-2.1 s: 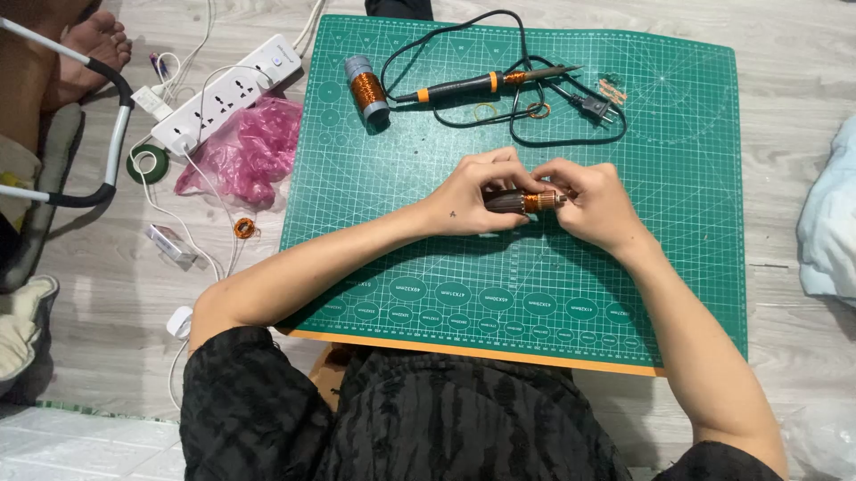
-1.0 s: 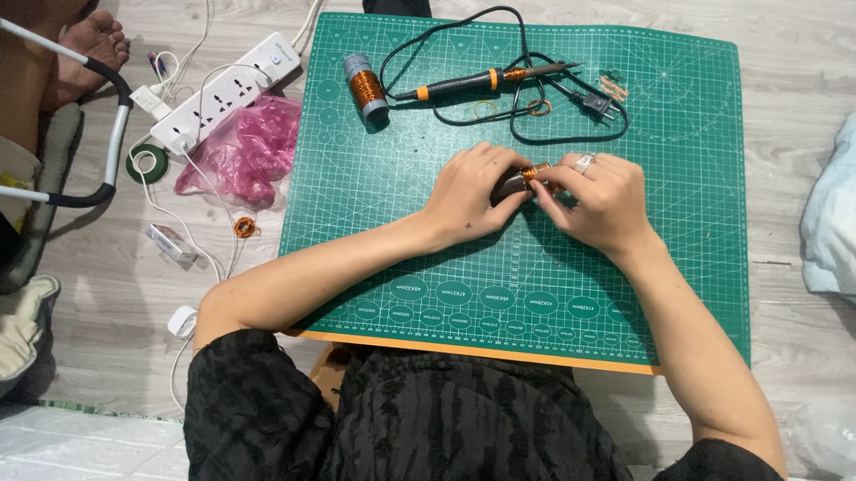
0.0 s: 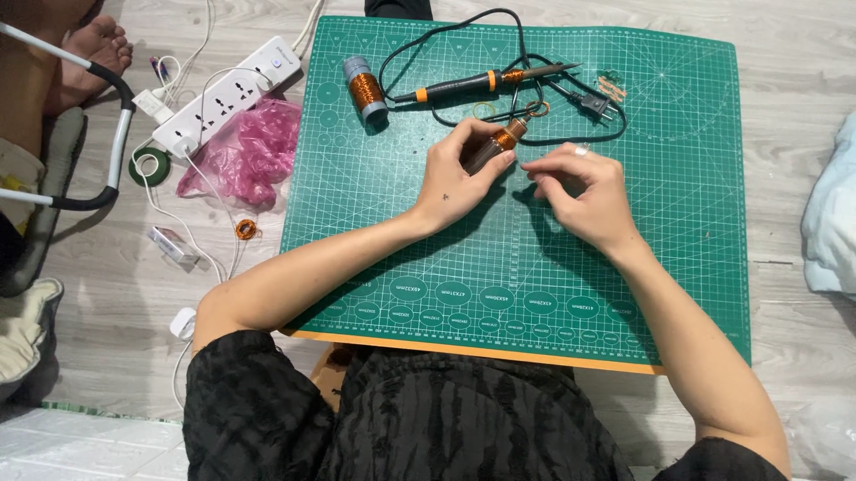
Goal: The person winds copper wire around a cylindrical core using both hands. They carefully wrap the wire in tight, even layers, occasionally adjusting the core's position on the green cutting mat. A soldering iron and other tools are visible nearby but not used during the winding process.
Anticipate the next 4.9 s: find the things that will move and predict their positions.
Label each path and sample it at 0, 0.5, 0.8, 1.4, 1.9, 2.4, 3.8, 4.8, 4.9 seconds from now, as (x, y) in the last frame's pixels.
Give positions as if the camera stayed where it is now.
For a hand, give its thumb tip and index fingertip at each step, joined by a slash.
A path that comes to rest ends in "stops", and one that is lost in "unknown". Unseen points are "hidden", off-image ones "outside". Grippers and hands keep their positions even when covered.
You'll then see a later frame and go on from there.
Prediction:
dark cylindrical core with copper winding: (494, 146) (495, 146) (495, 147) (500, 152) (517, 183) (534, 195) (524, 194) (503, 153) (506, 160)
left hand: (513, 154)/(502, 130) (513, 154)/(504, 131) (512, 155)/(504, 132) (518, 162)/(511, 137) (533, 197)/(537, 165) (542, 211)/(548, 179) (529, 211)/(543, 164) (516, 159)/(513, 135) (522, 165)/(518, 141)
right hand: (542, 174)/(526, 171) (529, 174)/(526, 173) (531, 173)/(524, 170) (535, 181)/(524, 176) (564, 173)/(537, 157) (567, 184)/(530, 165) (540, 176)/(547, 177) (531, 186)/(526, 188) (532, 185)/(527, 185)

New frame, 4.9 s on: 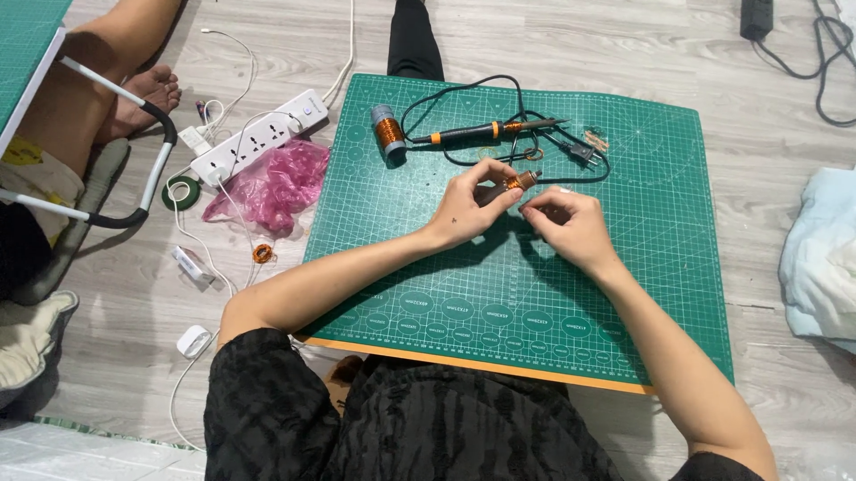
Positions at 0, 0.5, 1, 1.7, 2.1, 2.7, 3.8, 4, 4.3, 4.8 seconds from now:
dark cylindrical core with copper winding: (507, 188) (504, 179) (498, 176) (481, 161) (511, 204) (524, 240) (525, 237) (525, 233) (512, 194) (513, 195)
left hand: (520, 192)/(517, 173) (516, 180)/(512, 168) (508, 173)/(504, 162) (487, 155)/(485, 150) (524, 203)/(529, 192) (532, 253)/(538, 234) (533, 251)/(544, 225) (533, 245)/(541, 221) (522, 204)/(519, 185) (517, 200)/(512, 185)
right hand: (529, 211)/(524, 211) (551, 196)/(540, 189) (534, 204)/(533, 192) (537, 205)/(534, 193) (546, 201)/(539, 194) (547, 194)/(541, 194) (550, 191)/(547, 192) (552, 189)/(551, 191) (540, 199)/(541, 200) (534, 208)/(526, 206)

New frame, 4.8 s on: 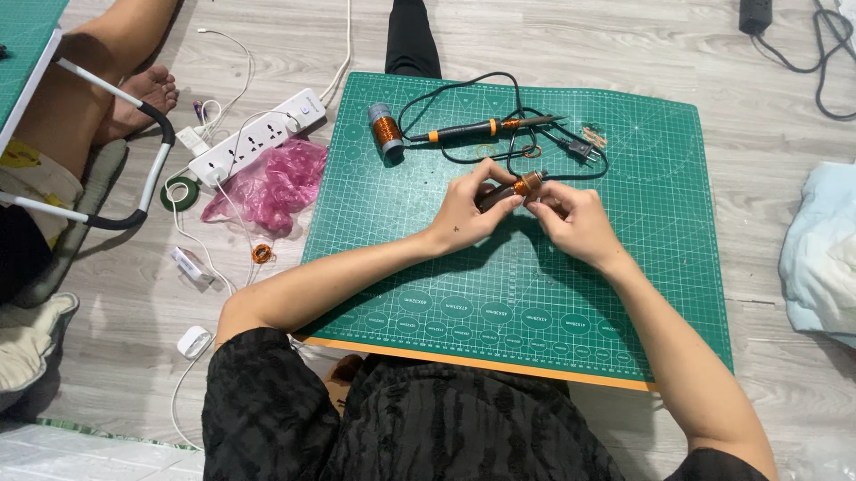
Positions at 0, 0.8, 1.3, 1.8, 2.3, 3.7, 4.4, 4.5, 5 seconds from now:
dark cylindrical core with copper winding: (511, 192) (521, 228) (524, 233) (507, 190) (505, 188) (492, 172) (482, 165) stops
left hand: (516, 198)/(510, 182) (530, 240)/(527, 219) (530, 248)/(540, 186) (518, 195)/(516, 176) (522, 190)/(514, 171) (510, 173)/(513, 163) (499, 163)/(505, 159) stops
right hand: (533, 206)/(524, 203) (540, 197)/(536, 190) (539, 196)/(542, 197) (532, 199)/(533, 205) (535, 197)/(532, 198) (531, 194)/(535, 184) (559, 193)/(535, 182) (565, 192)/(543, 179) (565, 193)/(546, 192)

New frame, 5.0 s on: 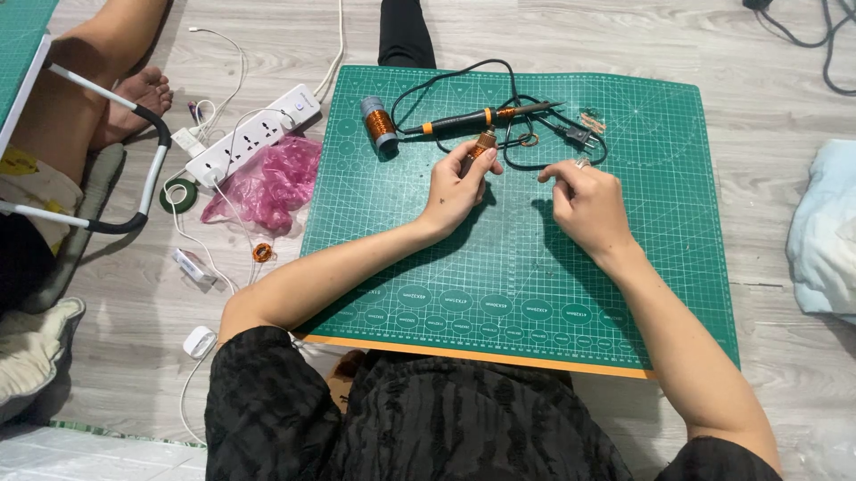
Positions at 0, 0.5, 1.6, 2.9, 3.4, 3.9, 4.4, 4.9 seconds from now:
dark cylindrical core with copper winding: (476, 154) (494, 171) (500, 185) (518, 213) (504, 183) (504, 178) (523, 211) (524, 220)
left hand: (490, 151)/(497, 147) (515, 174)/(518, 159) (521, 193)/(525, 171) (526, 228)/(533, 190) (520, 190)/(517, 165) (515, 186)/(514, 158) (529, 220)/(538, 197) (527, 231)/(545, 182)
right hand: (561, 180)/(542, 181) (518, 195)/(514, 182) (537, 200)/(524, 188) (531, 190)/(537, 191) (532, 184)/(526, 186) (531, 185)/(522, 179) (540, 179)/(535, 177) (550, 173)/(543, 184)

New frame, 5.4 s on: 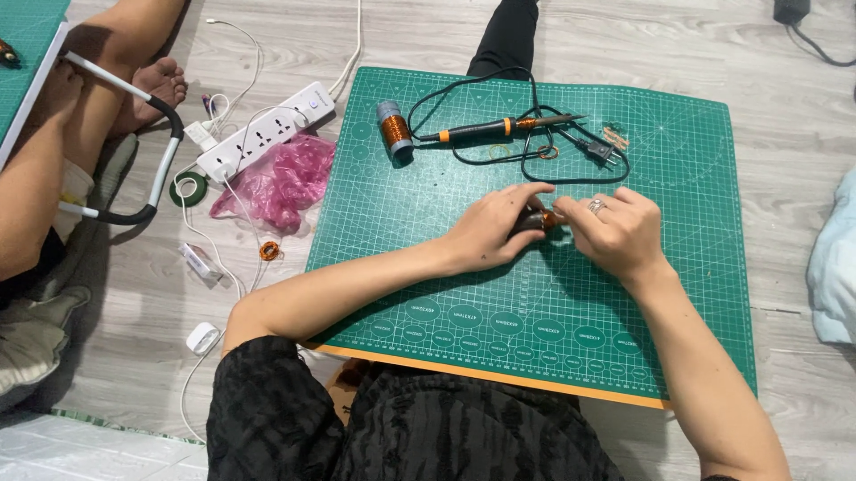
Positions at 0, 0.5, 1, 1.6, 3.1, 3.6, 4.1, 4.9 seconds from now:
dark cylindrical core with copper winding: (538, 219) (524, 189) (516, 176) (497, 158) (543, 245) (543, 231) (522, 186) (527, 194)
left hand: (542, 234)/(552, 190) (532, 196)/(536, 172) (521, 178)/(525, 154) (504, 155)/(512, 143) (547, 260)/(569, 190) (551, 247)/(559, 225) (533, 190)/(529, 171) (538, 197)/(539, 175)
right hand: (564, 201)/(561, 210) (553, 196)/(545, 201) (561, 194)/(548, 196) (553, 199)/(541, 193) (580, 180)/(575, 183) (579, 188)/(580, 190) (566, 199)/(556, 205) (562, 206)/(548, 211)

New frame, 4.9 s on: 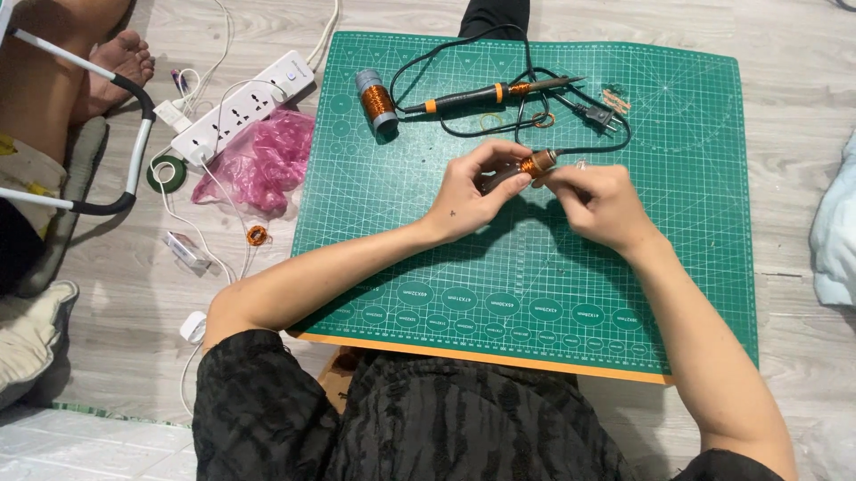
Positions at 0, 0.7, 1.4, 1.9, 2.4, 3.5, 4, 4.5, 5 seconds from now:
dark cylindrical core with copper winding: (518, 171) (528, 193) (537, 211) (534, 216) (525, 200) (519, 179) (516, 179) (523, 192) (522, 187)
left hand: (529, 174)/(530, 149) (539, 199)/(550, 178) (545, 221)/(558, 197) (543, 228)/(545, 189) (540, 213)/(541, 192) (534, 184)/(537, 169) (533, 185)/(531, 168) (531, 203)/(529, 184) (530, 199)/(524, 185)
right hand: (556, 181)/(542, 187) (563, 182)/(550, 182) (550, 184)/(559, 183) (543, 190)/(555, 190) (535, 188)/(542, 183) (547, 188)/(538, 186) (546, 197)/(535, 200) (567, 181)/(557, 181) (561, 187)/(552, 186)

